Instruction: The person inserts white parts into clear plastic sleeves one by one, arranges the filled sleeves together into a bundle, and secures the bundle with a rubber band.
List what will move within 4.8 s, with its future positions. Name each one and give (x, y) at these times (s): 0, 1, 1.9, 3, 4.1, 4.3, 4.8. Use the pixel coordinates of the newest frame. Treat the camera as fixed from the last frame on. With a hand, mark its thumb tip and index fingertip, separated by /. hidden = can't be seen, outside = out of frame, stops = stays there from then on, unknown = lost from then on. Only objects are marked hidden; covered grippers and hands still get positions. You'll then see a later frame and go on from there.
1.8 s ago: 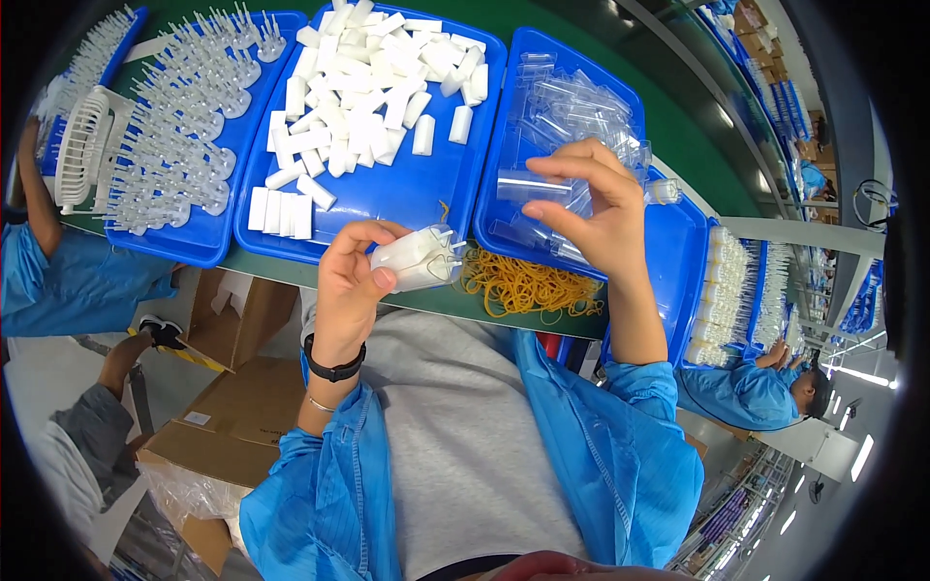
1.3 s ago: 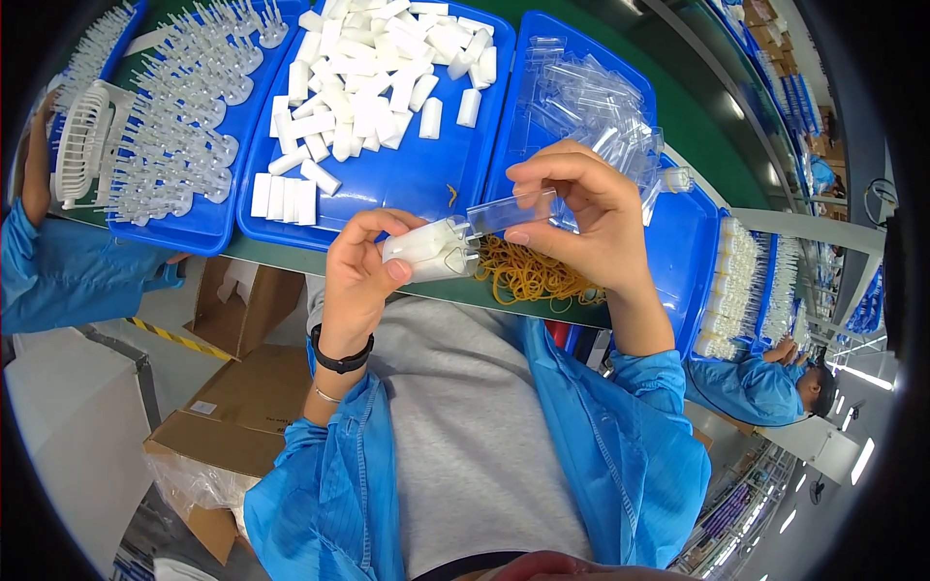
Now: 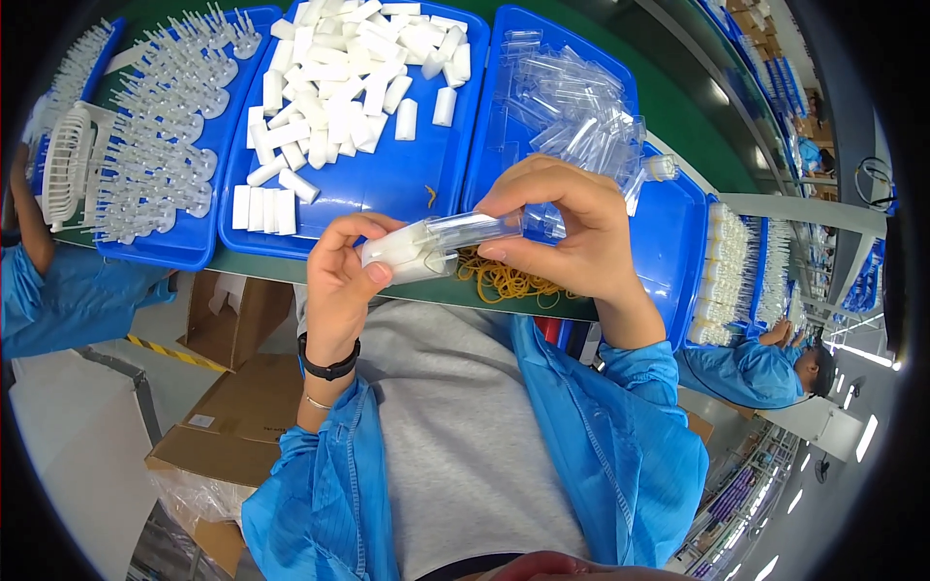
bundle of white parts in clear sleeves: (410, 253) (415, 260) (412, 260) (408, 263) (406, 234) stops
clear plastic sleeve: (474, 228) (445, 249) (449, 248) (435, 252) (399, 221) (397, 223) hidden
left hand: (387, 269)/(379, 232) (415, 276)/(399, 235) (415, 276)/(405, 246) (414, 281)/(400, 249) (358, 249)/(367, 204) (359, 246)/(369, 204) (347, 250)/(356, 202)
right hand: (488, 248)/(493, 210) (464, 277)/(467, 242) (463, 272)/(470, 237) (466, 277)/(462, 244) (423, 272)/(413, 192) (421, 270)/(414, 200) (436, 275)/(428, 191)

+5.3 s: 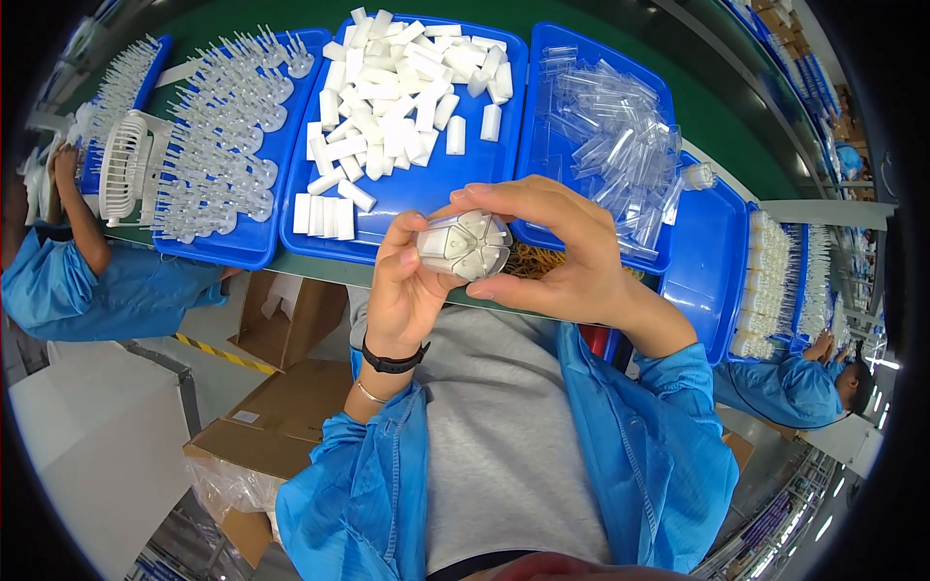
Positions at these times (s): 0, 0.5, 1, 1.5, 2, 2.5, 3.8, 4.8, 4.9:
left hand: (404, 247)/(421, 216) (401, 239)/(425, 215) (412, 236)/(427, 206) (412, 236)/(430, 208) (412, 234)/(442, 210) (413, 232)/(447, 210) (434, 241)/(453, 200) (439, 253)/(450, 202) (431, 249)/(448, 202)
right hand: (480, 288)/(470, 196) (483, 290)/(472, 203) (505, 242)/(487, 206) (506, 251)/(500, 218) (506, 246)/(496, 217) (503, 261)/(495, 236) (521, 241)/(503, 224) (514, 271)/(506, 212) (512, 302)/(497, 214)

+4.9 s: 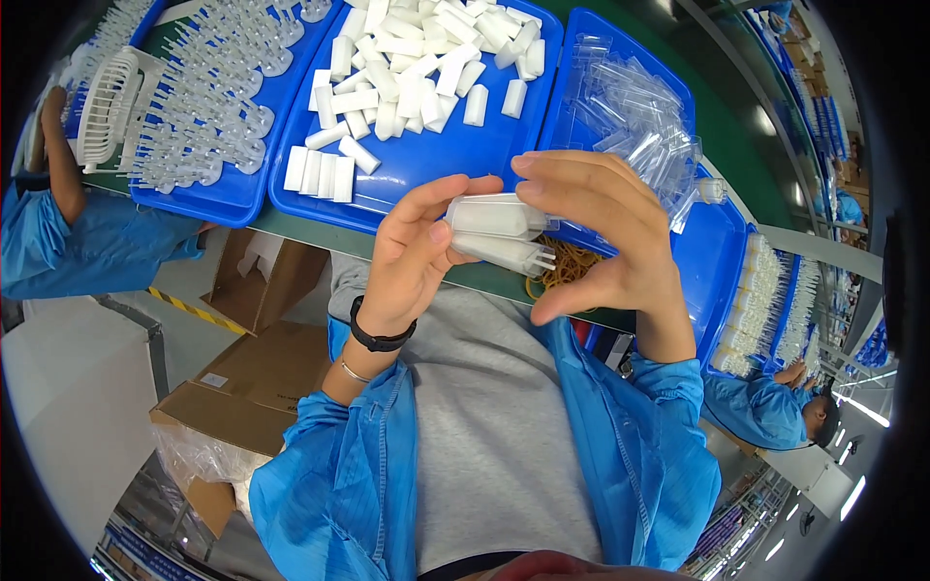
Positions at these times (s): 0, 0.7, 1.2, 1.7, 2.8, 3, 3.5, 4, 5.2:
bundle of white parts in clear sleeves: (496, 232) (491, 241) (482, 247) (478, 234) (480, 245) (478, 247) (478, 241) (476, 236) (476, 257)
left hand: (444, 225)/(467, 175) (425, 222)/(468, 191) (419, 239)/(457, 197) (440, 248)/(452, 198) (425, 215)/(471, 177) (428, 212)/(474, 174) (426, 212)/(476, 172) (427, 205)/(467, 167) (433, 222)/(481, 180)
right hand: (532, 296)/(532, 198) (503, 289)/(497, 206) (505, 284)/(490, 203) (509, 273)/(497, 197) (505, 286)/(499, 215) (504, 290)/(498, 215) (516, 268)/(503, 224) (520, 253)/(508, 214) (496, 265)/(480, 218)

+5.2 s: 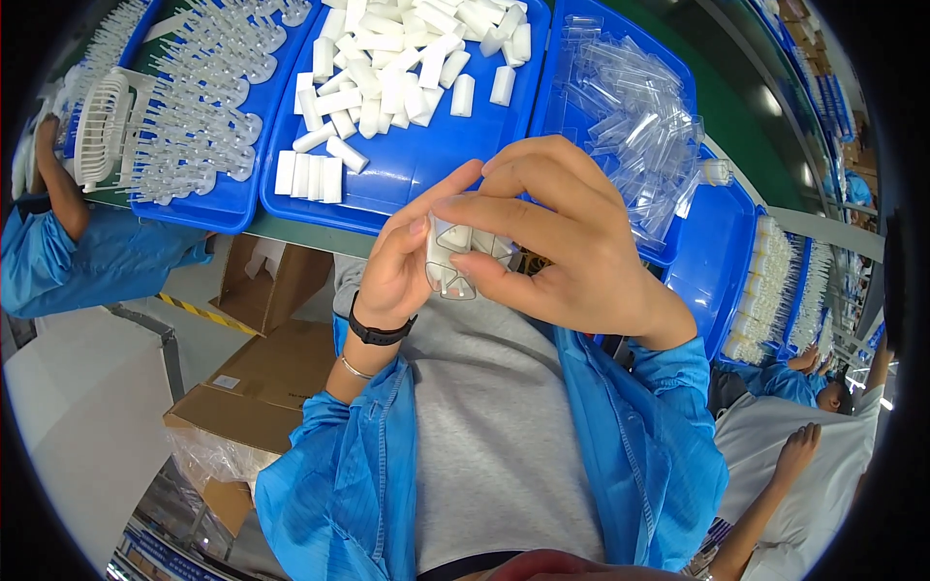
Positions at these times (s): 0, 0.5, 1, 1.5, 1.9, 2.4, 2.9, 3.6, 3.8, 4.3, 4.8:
bundle of white parts in clear sleeves: (462, 253) (458, 242) (440, 231) (443, 223) (452, 221) (453, 222) (474, 235) (445, 232) (433, 242) (436, 255) (445, 241)
left hand: (418, 219)/(469, 172) (397, 221)/(459, 173) (393, 213)/(450, 158) (400, 213)/(447, 153) (409, 214)/(447, 154) (410, 215)/(444, 155) (425, 231)/(463, 178) (400, 250)/(420, 193) (372, 250)/(409, 192) (374, 258)/(419, 208) (381, 250)/(421, 197)
right hand: (482, 261)/(458, 214) (482, 259)/(457, 178) (495, 245)/(475, 164) (507, 238)/(510, 218) (513, 237)/(516, 217) (503, 254)/(515, 222) (481, 277)/(457, 186) (532, 279)/(526, 223) (557, 273)/(554, 252) (566, 262)/(565, 257) (604, 208)/(614, 194)

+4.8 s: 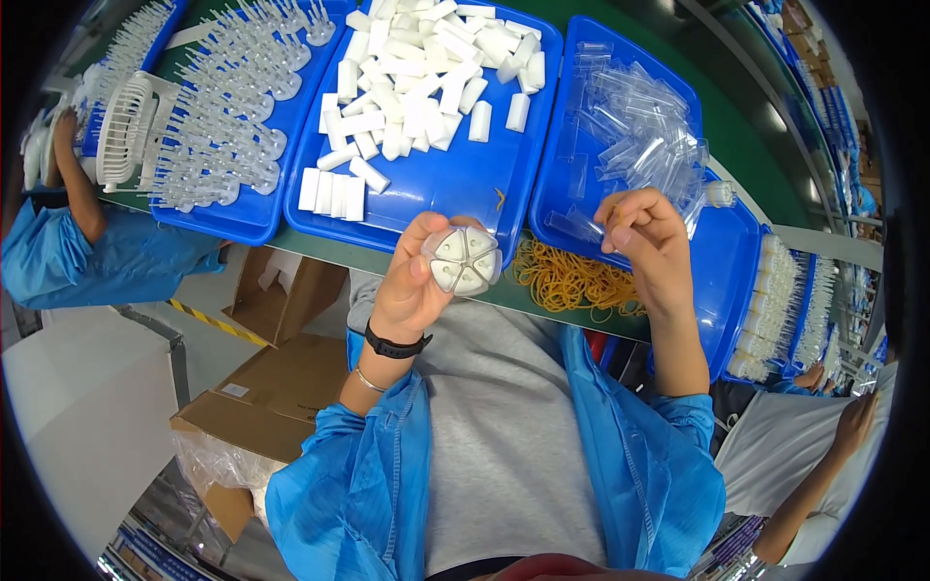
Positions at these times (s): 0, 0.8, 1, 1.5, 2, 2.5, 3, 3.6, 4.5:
bundle of white parts in clear sleeves: (464, 260) (468, 252) (479, 249) (494, 269) (459, 296) (484, 263) (484, 256) (468, 251) (482, 256)
yellow rubber band: (613, 232) (584, 229) (600, 236) (464, 278) (511, 291) (482, 263) (481, 257) (430, 252) (450, 239)
left hand: (403, 267)/(442, 218) (418, 263)/(447, 216) (438, 260)/(454, 215) (454, 281)/(463, 235) (399, 308)/(428, 240) (482, 292)/(467, 267) (486, 287)/(460, 266) (418, 268)/(419, 199) (443, 244)/(479, 194)
right hand: (613, 232)/(622, 218) (602, 222)/(618, 206) (576, 283)/(596, 228) (499, 311)/(495, 232) (577, 279)/(558, 287) (517, 326)/(488, 236) (506, 283)/(504, 218) (491, 315)/(485, 207) (478, 289)/(469, 223)

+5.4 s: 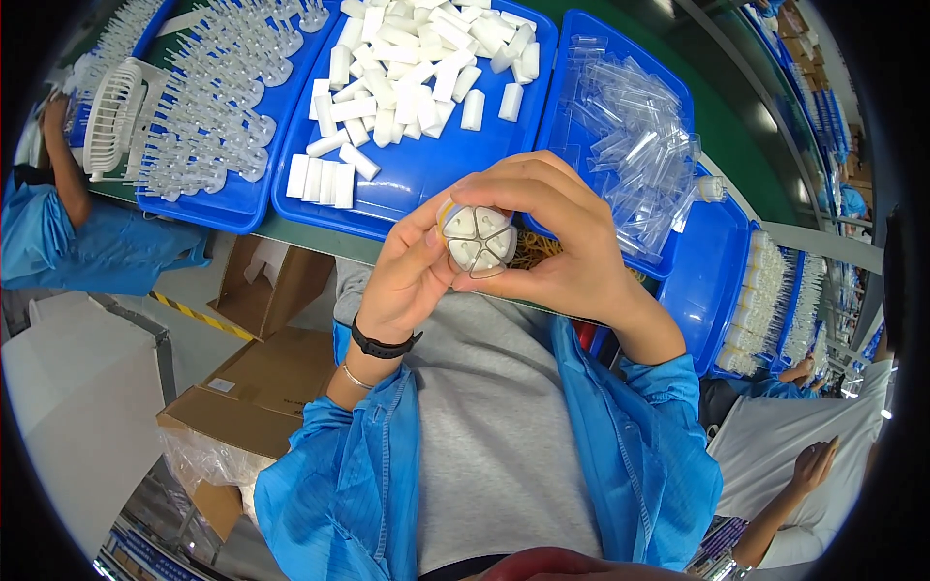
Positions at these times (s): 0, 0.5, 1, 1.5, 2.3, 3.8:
bundle of white parts in clear sleeves: (477, 238) (485, 248) (483, 259) (480, 258) (461, 243) (467, 246)
yellow rubber band: (443, 221) (455, 236) (450, 247) (447, 245) (451, 207) (453, 213)
left hand: (435, 225)/(473, 182) (433, 232)/(476, 190) (432, 233)/(484, 198) (431, 231)/(485, 206) (408, 218)/(477, 182) (407, 231)/(474, 183)
right hand: (472, 273)/(464, 199) (478, 270)/(462, 201) (466, 279)/(467, 219) (471, 270)/(471, 219) (588, 455)/(615, 389) (565, 489)/(590, 474)

